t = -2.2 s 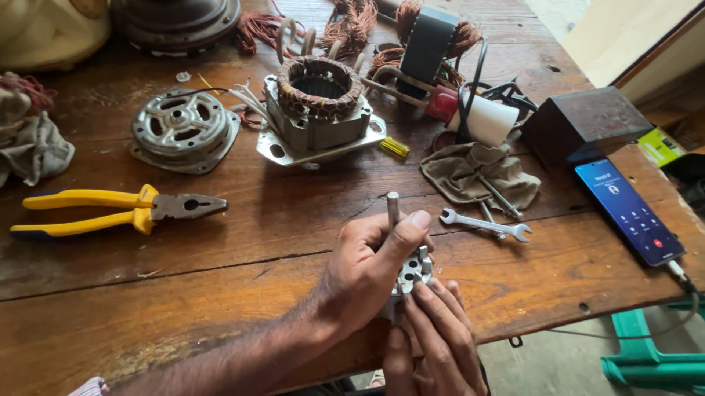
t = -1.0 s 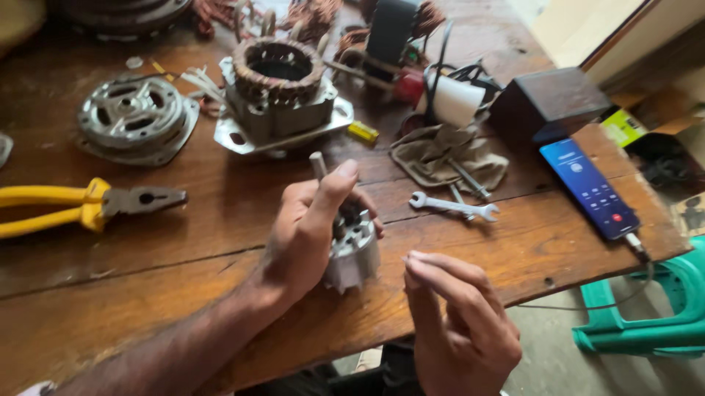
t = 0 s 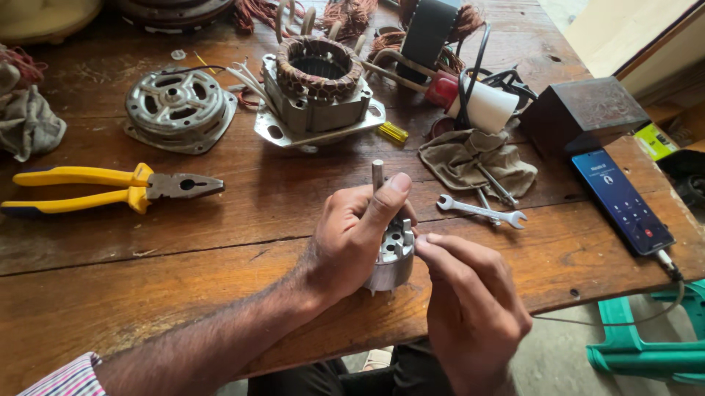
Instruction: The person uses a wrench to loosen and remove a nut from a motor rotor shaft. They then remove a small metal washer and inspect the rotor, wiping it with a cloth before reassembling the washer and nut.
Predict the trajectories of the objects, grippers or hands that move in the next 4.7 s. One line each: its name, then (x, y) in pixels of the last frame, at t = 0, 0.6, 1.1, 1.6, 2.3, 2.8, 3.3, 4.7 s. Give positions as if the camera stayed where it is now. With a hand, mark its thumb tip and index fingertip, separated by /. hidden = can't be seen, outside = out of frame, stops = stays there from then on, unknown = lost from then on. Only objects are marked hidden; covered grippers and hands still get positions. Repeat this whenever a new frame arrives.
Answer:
silver motor rotor with shaft: (391, 253) (392, 255) (390, 251) (389, 260) (381, 256) (382, 240) (388, 241) (345, 173)
left hand: (399, 183)/(408, 231) (399, 184)/(406, 232) (386, 183)/(404, 227) (390, 187)/(409, 227) (373, 209)/(404, 195) (408, 202)/(431, 183) (415, 208)/(402, 191) (388, 158)/(354, 153)
right hand: (429, 258)/(425, 244) (425, 267)/(417, 252) (391, 286)/(400, 261) (416, 268)/(422, 241) (452, 242)/(443, 236) (461, 238)/(452, 232) (464, 239)/(454, 235) (465, 240)/(456, 236)

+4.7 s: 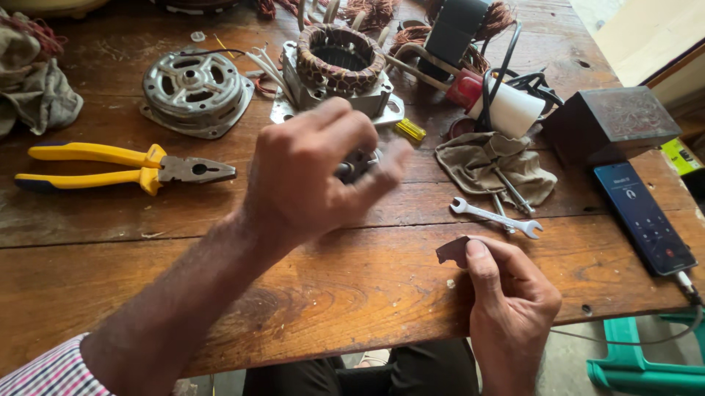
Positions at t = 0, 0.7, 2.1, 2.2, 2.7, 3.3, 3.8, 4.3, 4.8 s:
silver motor rotor with shaft: (358, 168) (385, 194) (390, 211) (391, 213) (387, 192) (419, 133) (418, 140) (409, 203) (413, 225)
small dark sandpaper piece: (453, 251) (457, 253) (454, 251) (453, 250) (464, 256) (462, 258) (435, 248) (455, 241) (479, 249)
left hand: (403, 155)/(368, 148) (435, 211)/(417, 176) (402, 169)/(440, 129) (406, 171)/(444, 154) (427, 181)/(393, 138) (397, 173)/(391, 114) (422, 162)/(426, 127) (406, 172)/(412, 160) (411, 166)/(408, 151)
right hand: (475, 245)/(466, 240) (482, 247)/(469, 241) (479, 246)/(467, 241) (479, 246)/(465, 242) (490, 256)/(480, 247) (487, 257)/(480, 249) (457, 248)/(447, 244) (479, 241)/(471, 233) (505, 247)/(494, 240)

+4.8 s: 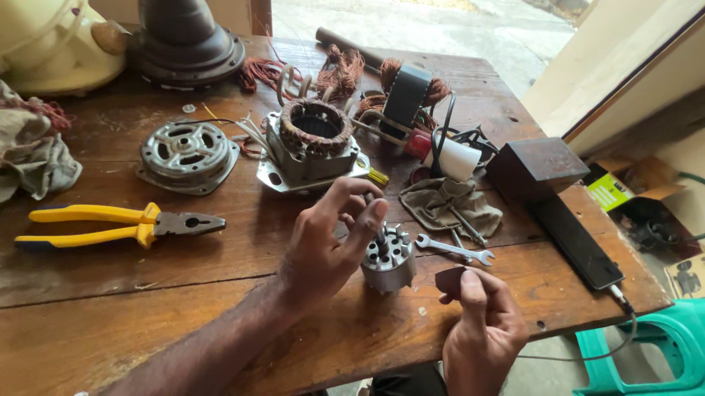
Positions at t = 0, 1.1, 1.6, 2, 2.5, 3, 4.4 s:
silver motor rotor with shaft: (388, 260) (354, 261) (359, 260) (382, 285) (392, 266) (388, 269) (379, 264)
small dark sandpaper piece: (449, 279) (443, 283) (444, 280) (446, 273) (464, 258) (409, 260) hidden
left hand: (381, 208)/(378, 195) (325, 176)/(349, 190) (339, 191)/(353, 204) (368, 214)/(362, 195) (411, 295)/(398, 229) (407, 311)/(397, 236) (389, 217)/(388, 177)
right hand: (471, 275)/(461, 270) (462, 280)/(458, 276) (466, 279)/(459, 272) (461, 279)/(458, 267) (479, 265)/(472, 253) (414, 274)/(415, 256) (507, 176)/(470, 151)

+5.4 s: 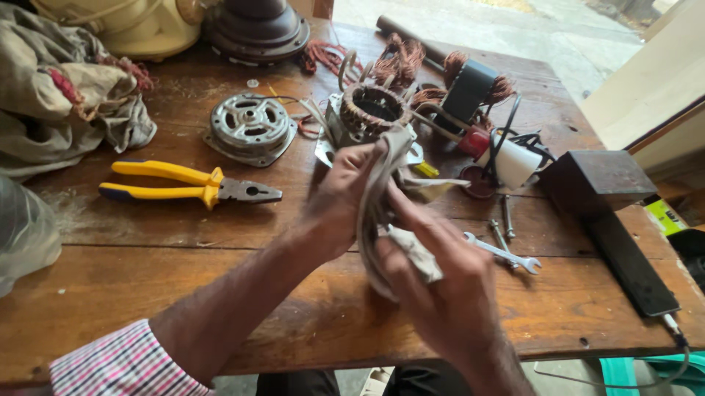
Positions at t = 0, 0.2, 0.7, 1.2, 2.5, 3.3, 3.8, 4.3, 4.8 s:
small grey-beige cloth: (388, 215) (407, 222) (400, 222) (386, 203) (354, 190) (437, 172) (389, 199) (385, 193) (383, 161)
left hand: (385, 146)/(406, 169) (408, 164)/(439, 173) (400, 160)/(413, 180) (381, 146)/(384, 142) (329, 151)/(363, 146) (354, 126)/(350, 123) (369, 142)/(379, 140) (347, 146)/(394, 179) (377, 151)/(375, 154)
right hand: (393, 238)/(398, 183) (418, 198)/(428, 149) (409, 176)/(414, 167) (381, 168)/(381, 144) (420, 158)/(414, 111) (529, 109)/(469, 107) (501, 171)/(394, 106) (508, 150)/(386, 119) (537, 143)/(408, 101)

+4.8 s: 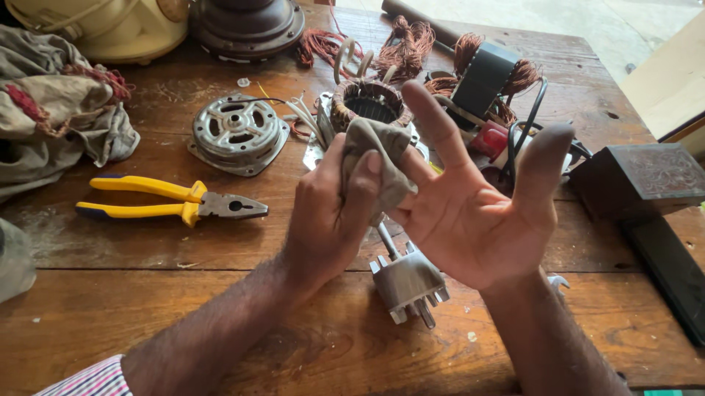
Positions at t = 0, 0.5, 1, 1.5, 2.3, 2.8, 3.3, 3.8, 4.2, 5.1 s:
small dark sandpaper piece: (424, 221) (424, 221) (424, 221) (424, 221) (424, 221) (424, 221) (424, 221) (420, 219) (419, 208) (418, 181)
small grey-beige cloth: (377, 171) (361, 185) (388, 182) (470, 150) (616, 117) (599, 130) (584, 141) stops
left hand: (372, 158)/(374, 159) (320, 124)/(366, 137) (304, 119)/(424, 141) (288, 117)/(421, 118) (425, 220)/(422, 181) (435, 265)/(423, 242) (410, 207)/(396, 218) (408, 203)/(393, 218) (414, 245)/(398, 244) (397, 186)/(377, 226)
right hand: (565, 143)/(409, 97) (519, 158)/(425, 102) (388, 177)/(394, 143) (484, 128)/(447, 130) (620, 104)/(636, 93) (512, 121)/(524, 101) (414, 194)/(417, 181) (421, 223)/(419, 207) (416, 226)/(415, 208) (422, 180)/(422, 169)

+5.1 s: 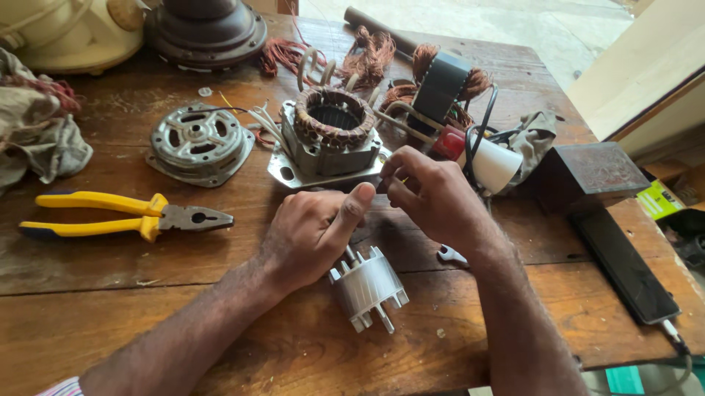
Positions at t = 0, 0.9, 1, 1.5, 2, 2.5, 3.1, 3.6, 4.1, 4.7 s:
silver motor rotor with shaft: (367, 286) (363, 289) (361, 286) (366, 279) (381, 247) (399, 243) (402, 249) (401, 252) (408, 250) hidden
small dark sandpaper piece: (384, 185) hidden hidden hidden hidden hidden (468, 285) (466, 271) (441, 318) (441, 318)
small grey-beige cloth: (532, 141) (532, 141) (532, 141) (532, 141) (532, 141) (532, 141) (532, 141) (532, 141) (538, 136) (360, 265)
left hand: (365, 191)/(349, 231) (376, 202)/(350, 237) (375, 201)/(343, 238) (373, 198)/(337, 235) (373, 200)/(343, 229) (384, 209)/(355, 225) (399, 220)/(380, 202) (391, 215)/(382, 199) (414, 226)/(387, 154) (384, 198)/(357, 157)
right hand: (390, 184)/(390, 174) (382, 262)/(377, 240) (379, 278)/(379, 250) (379, 279)/(382, 254) (380, 278)/(373, 253) (386, 269)/(390, 252) (456, 277)/(480, 265) (457, 262)/(466, 251) (536, 153)/(554, 124) (372, 254)/(371, 214)

